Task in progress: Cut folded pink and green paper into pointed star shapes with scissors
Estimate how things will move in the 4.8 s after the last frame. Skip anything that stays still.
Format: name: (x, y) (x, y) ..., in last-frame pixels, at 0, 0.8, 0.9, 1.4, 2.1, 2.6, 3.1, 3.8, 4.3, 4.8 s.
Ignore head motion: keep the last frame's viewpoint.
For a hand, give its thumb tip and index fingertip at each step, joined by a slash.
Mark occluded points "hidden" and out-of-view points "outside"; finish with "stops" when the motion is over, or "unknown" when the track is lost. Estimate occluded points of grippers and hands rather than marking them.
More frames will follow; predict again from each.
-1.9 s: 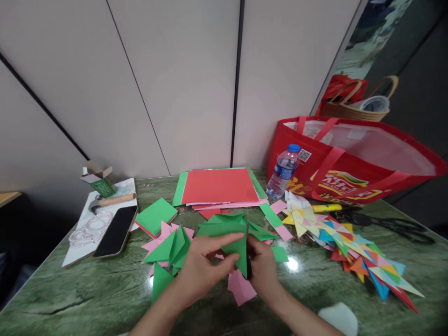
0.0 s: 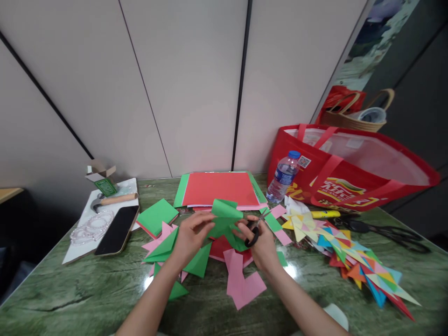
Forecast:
small black-handled scissors: (255, 229) (263, 229) (266, 230) (262, 237) (251, 248) (229, 262) stops
creased green paper sheet: (225, 220) (233, 218) (236, 218) (238, 221) (223, 212) (217, 212) (222, 216) stops
left hand: (213, 223)/(218, 221) (208, 215)/(203, 199) (207, 216)/(202, 200) (223, 235)/(227, 211) (217, 226)/(215, 211) (211, 222)/(207, 208) (214, 226)/(211, 209) (214, 226)/(212, 209) (214, 227)/(211, 209) (219, 229)/(212, 206)
right hand: (242, 223)/(249, 219) (248, 223)/(257, 222) (253, 223)/(261, 221) (251, 226)/(257, 226) (231, 242)/(240, 237) (214, 277)/(214, 258) (219, 271)/(215, 255) (218, 276)/(218, 256) (217, 280)/(218, 258) (214, 279)/(218, 257)

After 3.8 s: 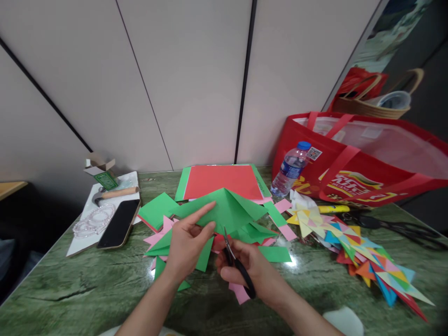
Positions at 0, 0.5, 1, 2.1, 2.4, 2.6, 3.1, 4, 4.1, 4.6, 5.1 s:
creased green paper sheet: (224, 211) (224, 211) (223, 211) (223, 211) (223, 211) (224, 210) (233, 216) (233, 215) (233, 215) (230, 215) (237, 221)
left hand: (215, 223)/(213, 205) (215, 224)/(212, 204) (220, 225)/(213, 202) (219, 227)/(212, 202) (219, 227)/(213, 204) (217, 226)/(212, 204) (224, 232)/(221, 208) (222, 232)/(219, 208) (223, 231)/(220, 208) (218, 227)/(216, 209) (224, 231)/(225, 212)
right hand: (219, 277)/(219, 254) (218, 280)/(219, 255) (215, 278)/(219, 254) (217, 266)/(220, 260) (218, 265)/(220, 262) (218, 265)/(220, 262) (216, 274)/(227, 262) (217, 266)/(220, 256) (218, 266)/(220, 257) (216, 265)/(219, 256) (217, 275)/(228, 260)

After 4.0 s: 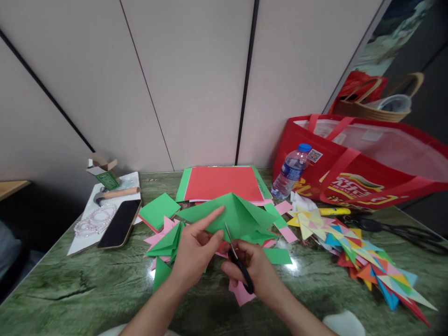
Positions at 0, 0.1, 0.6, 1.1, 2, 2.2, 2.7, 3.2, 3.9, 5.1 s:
small black-handled scissors: (237, 259) (237, 258) (235, 258) (238, 261) (238, 260) (238, 259) (238, 259) (242, 264) stops
creased green paper sheet: (234, 216) (234, 215) (231, 215) (238, 221) (236, 221) (236, 220) (228, 221) (236, 225) stops
left hand: (223, 232)/(220, 209) (224, 232)/(221, 209) (219, 227)/(217, 209) (225, 232)/(226, 213) (226, 233)/(224, 211) (227, 233)/(226, 211) (219, 226)/(218, 210) (222, 230)/(226, 214) (225, 233)/(228, 214) (225, 234)/(229, 216)
right hand: (218, 266)/(221, 257) (218, 266)/(221, 257) (217, 265)/(220, 257) (217, 275)/(228, 261) (215, 267)/(235, 264) (215, 269)/(235, 262) (217, 266)/(230, 262) (220, 272)/(222, 247) (221, 263)/(223, 243) (218, 259)/(228, 255)

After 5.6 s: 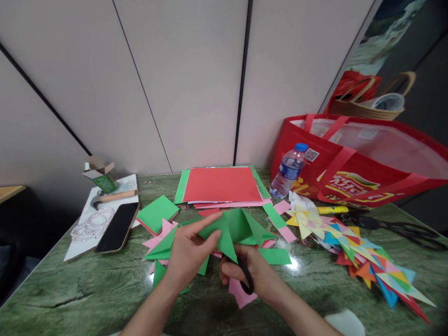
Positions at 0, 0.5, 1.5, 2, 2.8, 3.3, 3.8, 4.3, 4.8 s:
small black-handled scissors: (243, 268) (234, 264) (244, 264) (246, 266) (247, 266) (247, 266) (251, 250) (255, 227) (259, 226)
creased green paper sheet: (230, 228) (218, 227) (234, 232) (241, 231) (242, 229) (243, 229) (229, 237) (229, 231) (218, 214)
green paper triangle: hidden hidden hidden (229, 244) (230, 244) (231, 244) (192, 243) (200, 279) (200, 279)
left hand: (220, 233)/(223, 215) (212, 228)/(211, 209) (228, 243)/(232, 219) (230, 243)/(233, 219) (232, 242)/(233, 219) (234, 244)/(235, 220) (194, 250)/(202, 211) (217, 234)/(219, 228) (217, 223)/(215, 229)
right hand: (219, 270)/(222, 267) (227, 286)/(215, 251) (222, 260)/(221, 229) (219, 257)/(217, 240) (223, 254)/(226, 255) (224, 251)/(225, 252) (235, 243)/(235, 240) (244, 224)/(249, 215) (246, 221)/(250, 213)

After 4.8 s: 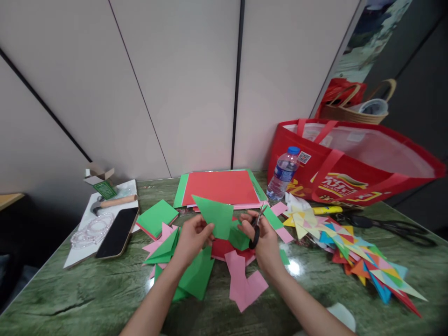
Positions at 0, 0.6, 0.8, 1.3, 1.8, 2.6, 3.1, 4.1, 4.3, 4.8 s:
small black-handled scissors: (256, 227) (251, 237) (244, 245) (240, 249) (231, 266) stops
creased green paper sheet: (217, 217) (227, 219) (227, 218) (189, 204) (214, 214) stops
left hand: (215, 225)/(214, 231) (226, 231)/(228, 218) (226, 230)/(227, 216) (200, 218)/(195, 203) (215, 231)/(215, 215) (218, 233)/(217, 215) (218, 233)/(216, 216) (217, 233)/(214, 215) (217, 234)/(215, 215) (214, 230)/(205, 209)
right hand: (243, 223)/(247, 215) (235, 232)/(241, 221) (228, 240)/(237, 224) (222, 253)/(227, 240) (214, 286)/(216, 264) (215, 294)/(217, 266) (213, 292)/(217, 265) (211, 284)/(218, 268) (210, 281)/(218, 268) (211, 278)/(216, 269)

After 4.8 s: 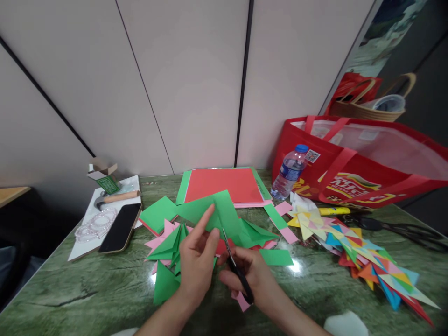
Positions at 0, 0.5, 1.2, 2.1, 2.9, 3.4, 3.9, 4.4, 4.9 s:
creased green paper sheet: (217, 213) (221, 217) (221, 216) (225, 220) (225, 218) (228, 223) stops
left hand: (217, 229)/(208, 207) (218, 230)/(211, 209) (218, 230)/(210, 208) (223, 234)/(220, 211) (220, 229)/(215, 209) (223, 234)/(221, 215) (225, 235)/(223, 214) (225, 235)/(222, 214) (223, 231)/(224, 214)
right hand: (214, 277)/(219, 268) (215, 284)/(223, 265) (215, 275)/(221, 264) (216, 278)/(232, 264) (216, 272)/(229, 263) (218, 276)/(228, 263) (219, 273)/(230, 259) (218, 268)/(230, 263) (217, 267)/(230, 263)

